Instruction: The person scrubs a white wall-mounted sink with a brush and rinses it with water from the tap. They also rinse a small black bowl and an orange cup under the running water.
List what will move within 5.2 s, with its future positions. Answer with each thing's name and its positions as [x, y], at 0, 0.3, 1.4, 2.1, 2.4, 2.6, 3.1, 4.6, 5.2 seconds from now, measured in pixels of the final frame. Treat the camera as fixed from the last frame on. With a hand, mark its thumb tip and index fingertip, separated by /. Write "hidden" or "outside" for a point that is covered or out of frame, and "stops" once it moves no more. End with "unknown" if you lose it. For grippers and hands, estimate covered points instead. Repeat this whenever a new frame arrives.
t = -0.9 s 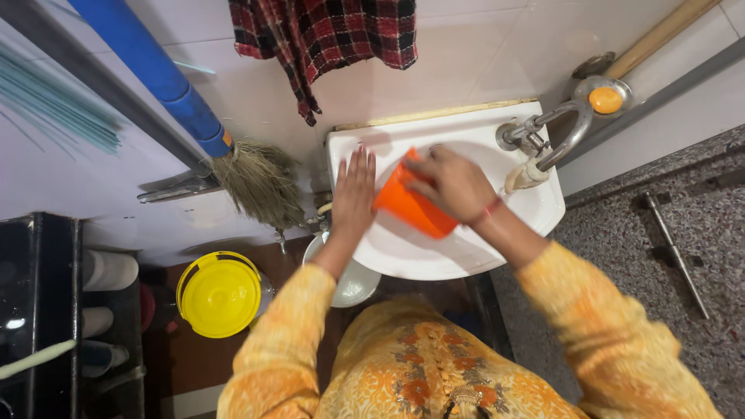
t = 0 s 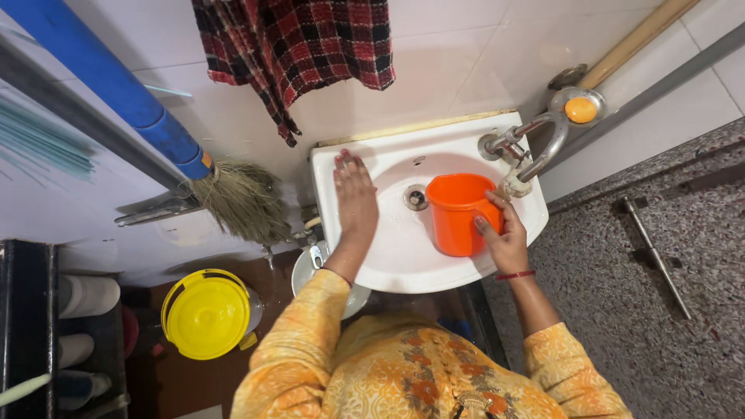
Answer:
orange plastic mug: [461, 213] [473, 208] [421, 214] [458, 206] [465, 183] [480, 183] [469, 183] [465, 203] [460, 230]
left hand: [372, 186]/[354, 158] [382, 183]/[357, 157] [363, 210]/[343, 168] [432, 180]/[440, 191] [442, 170]/[453, 150] [456, 162]/[463, 150] [442, 168]/[445, 160] [328, 268]/[343, 248] [486, 285]/[493, 284]
right hand: [478, 219]/[488, 194] [493, 218]/[504, 196] [462, 189]/[460, 181] [487, 212]/[498, 199] [465, 254]/[475, 227] [489, 252]/[500, 224] [384, 294]/[385, 292] [495, 224]/[503, 210] [489, 241]/[503, 224]

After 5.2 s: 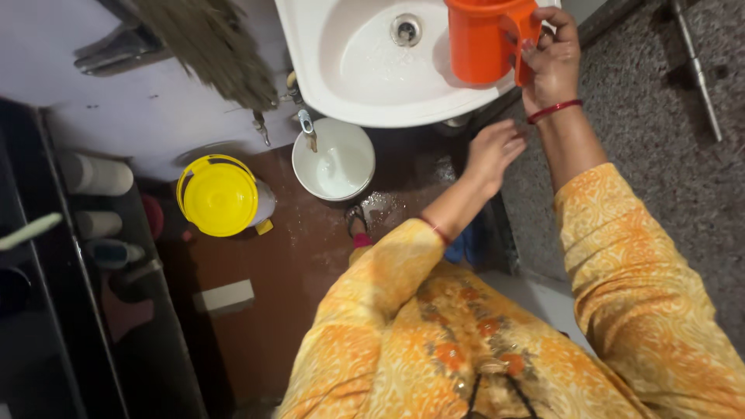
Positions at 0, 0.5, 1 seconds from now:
orange plastic mug: [484, 37] [504, 40] [544, 225]
left hand: [508, 129]/[516, 128] [431, 154]/[431, 145] [430, 174]/[434, 174]
right hand: [520, 46]/[540, 14] [540, 58]/[557, 34] [555, 212]/[570, 193]

